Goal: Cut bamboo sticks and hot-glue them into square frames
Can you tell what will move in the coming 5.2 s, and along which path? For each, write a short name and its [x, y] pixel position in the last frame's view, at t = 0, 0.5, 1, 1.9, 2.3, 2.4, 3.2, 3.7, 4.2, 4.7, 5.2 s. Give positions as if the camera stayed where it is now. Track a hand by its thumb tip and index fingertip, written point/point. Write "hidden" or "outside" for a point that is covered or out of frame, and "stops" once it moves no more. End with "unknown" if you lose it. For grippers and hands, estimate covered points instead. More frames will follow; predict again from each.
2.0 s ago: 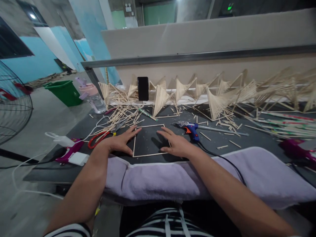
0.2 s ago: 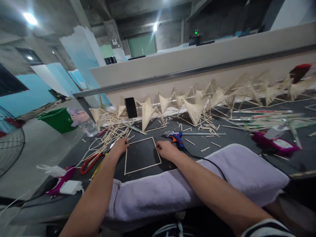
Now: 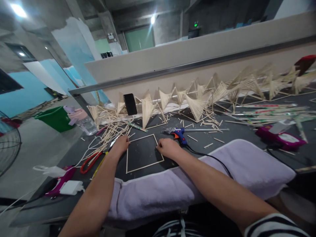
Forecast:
thin bamboo stick: [145, 166] [145, 166] [145, 166] [145, 166] [145, 166] [145, 166] [145, 166] [145, 166] [145, 166] [150, 164] [150, 161]
thin bamboo stick: [159, 147] [159, 147] [157, 146] [160, 148] [161, 150] [161, 150] [161, 150] [161, 150] [160, 147] [156, 147] [152, 144]
thin bamboo stick: [127, 158] [127, 157] [127, 158] [125, 161] [126, 164] [126, 165] [127, 165] [127, 164] [125, 159] [125, 152] [125, 152]
left hand: [130, 142]/[129, 143] [129, 142]/[129, 143] [127, 155]/[126, 153] [129, 143]/[129, 144] [130, 145]/[129, 145] [131, 145]/[129, 146] [130, 146]/[130, 147] [129, 144]/[129, 146] [126, 141]/[125, 142] [151, 166]/[149, 166] [148, 161]/[147, 164]
right hand: [158, 147]/[160, 146] [159, 147]/[160, 146] [156, 147]/[156, 145] [156, 141]/[157, 140] [152, 136]/[152, 134] [153, 136]/[152, 133] [155, 138]/[152, 136] [156, 135]/[153, 133] [156, 138]/[157, 137] [154, 144]/[155, 142] [152, 144]/[153, 147]

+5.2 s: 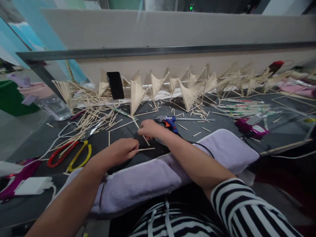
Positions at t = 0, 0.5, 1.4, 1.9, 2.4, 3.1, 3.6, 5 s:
blue hot glue gun: [170, 122] [170, 122] [170, 122] [166, 120] [167, 100] [155, 122] [154, 121] [165, 115]
thin bamboo stick: [139, 150] [132, 133] [118, 125] [120, 128] [126, 130] [137, 136] [138, 134] [116, 126]
thin bamboo stick: [142, 132] [144, 123] [145, 141] stops
left hand: [137, 151]/[136, 154] [128, 136]/[127, 139] [119, 129]/[123, 125] [121, 127]/[125, 125] [128, 130]/[132, 127] [136, 137]/[140, 134] [135, 139]/[140, 134] [123, 123]/[110, 110]
right hand: [142, 133]/[142, 135] [142, 125]/[142, 122] [169, 112]/[168, 111] [167, 126]/[171, 127] [160, 109]/[162, 102] [145, 130]/[147, 129] [146, 129]/[147, 132] [158, 123]/[158, 125]

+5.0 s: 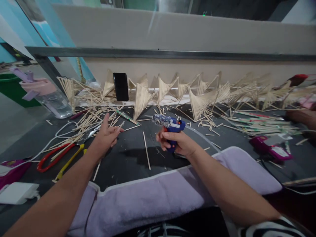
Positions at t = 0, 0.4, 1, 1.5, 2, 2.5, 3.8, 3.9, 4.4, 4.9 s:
blue hot glue gun: [172, 126] [172, 125] [159, 135] stops
thin bamboo stick: [117, 130] [56, 124] [125, 139] [125, 139] [125, 139] [125, 140] [126, 141] stops
left hand: [123, 129]/[111, 114] [48, 111]/[58, 104] [130, 139]/[133, 134] [130, 140]/[132, 128] [129, 140]/[133, 137] [130, 141]/[133, 137] [131, 143]/[133, 139] stops
right hand: [164, 136]/[163, 138] [162, 127]/[163, 128] [150, 142]/[152, 147] [150, 144]/[153, 149] [148, 145]/[153, 150] [147, 146]/[154, 150] [147, 146]/[154, 150] [148, 147]/[154, 150] [148, 147]/[154, 150] [149, 147]/[156, 152]

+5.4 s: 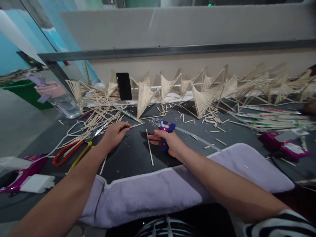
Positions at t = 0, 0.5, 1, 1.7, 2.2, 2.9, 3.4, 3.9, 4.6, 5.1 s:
blue hot glue gun: [165, 129] [165, 129] [162, 128] [161, 127] [159, 126] [158, 127] [156, 125] [160, 126] [157, 134] [161, 131]
thin bamboo stick: [126, 129] [138, 129] [136, 130] [137, 131] [136, 131] [136, 131] [135, 131] stops
thin bamboo stick: [150, 147] [150, 147] [150, 147] [150, 147] [149, 147] [146, 148] [144, 147] [143, 148] [144, 148] [149, 147]
left hand: [130, 129]/[132, 127] [140, 130]/[141, 131] [139, 131]/[140, 132] [140, 131]/[141, 132] [139, 131]/[141, 132] [138, 131]/[141, 131] [136, 132]/[140, 132] [139, 130]/[141, 130] stops
right hand: [155, 131]/[156, 130] [155, 130]/[155, 129] [153, 130]/[153, 130] [152, 129]/[152, 129] [151, 128]/[151, 128] [151, 129]/[151, 130] [149, 129]/[150, 129] [153, 127]/[153, 131] [153, 131]/[153, 140] [156, 129]/[155, 137]

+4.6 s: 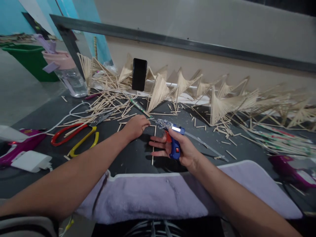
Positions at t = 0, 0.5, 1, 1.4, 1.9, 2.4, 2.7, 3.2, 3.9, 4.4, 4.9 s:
blue hot glue gun: [174, 134] [179, 131] [179, 125] [176, 125] [176, 125] [176, 124] [176, 124] [179, 124] [181, 125] [181, 125] [185, 124]
thin bamboo stick: [119, 128] [119, 128] [119, 128] [119, 128] [119, 128] [119, 128] [119, 128] [113, 133] [104, 140] [102, 129] hidden
left hand: [149, 126]/[150, 126] [148, 125]/[150, 126] [148, 125]/[150, 126] [148, 125]/[150, 126] [147, 125]/[149, 127] [148, 125]/[149, 126] [147, 125]/[149, 127] [136, 120]/[140, 120] [119, 122]/[116, 123] [114, 119]/[113, 120] [123, 100]/[125, 102]
right hand: [169, 129]/[168, 139] [173, 128]/[171, 137] [172, 122]/[171, 129] [169, 122]/[168, 129] [169, 123]/[167, 129] [169, 123]/[168, 129] [169, 123]/[168, 130] [172, 122]/[170, 129] [173, 124]/[172, 130] [173, 124]/[171, 130] [178, 122]/[175, 128]

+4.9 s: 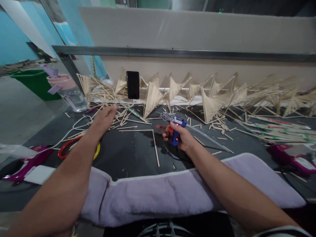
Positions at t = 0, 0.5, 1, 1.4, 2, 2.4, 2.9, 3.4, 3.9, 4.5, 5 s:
blue hot glue gun: [177, 125] [173, 126] [170, 127] [169, 127] [170, 127] [170, 127] [169, 127] [170, 127] [173, 125] [174, 124] [176, 125]
thin bamboo stick: [156, 148] [156, 148] [156, 148] [156, 149] [156, 149] [156, 149] [155, 149] [155, 149] [155, 148] [155, 141] [154, 141]
left hand: [119, 110]/[122, 112] [127, 131]/[128, 132] [128, 131]/[127, 132] [128, 131]/[128, 131] [129, 131]/[129, 132] [129, 131]/[130, 133] [127, 131]/[130, 133] [129, 131]/[129, 133] [133, 131]/[132, 132] [129, 128]/[129, 128] [123, 133]/[124, 132]
right hand: [170, 124]/[169, 130] [166, 127]/[165, 131] [163, 128]/[162, 132] [163, 128]/[162, 133] [163, 128]/[161, 133] [163, 129]/[161, 133] [161, 130]/[160, 134] [162, 129]/[162, 134] [166, 125]/[165, 130] [167, 124]/[166, 130] [169, 124]/[168, 129]

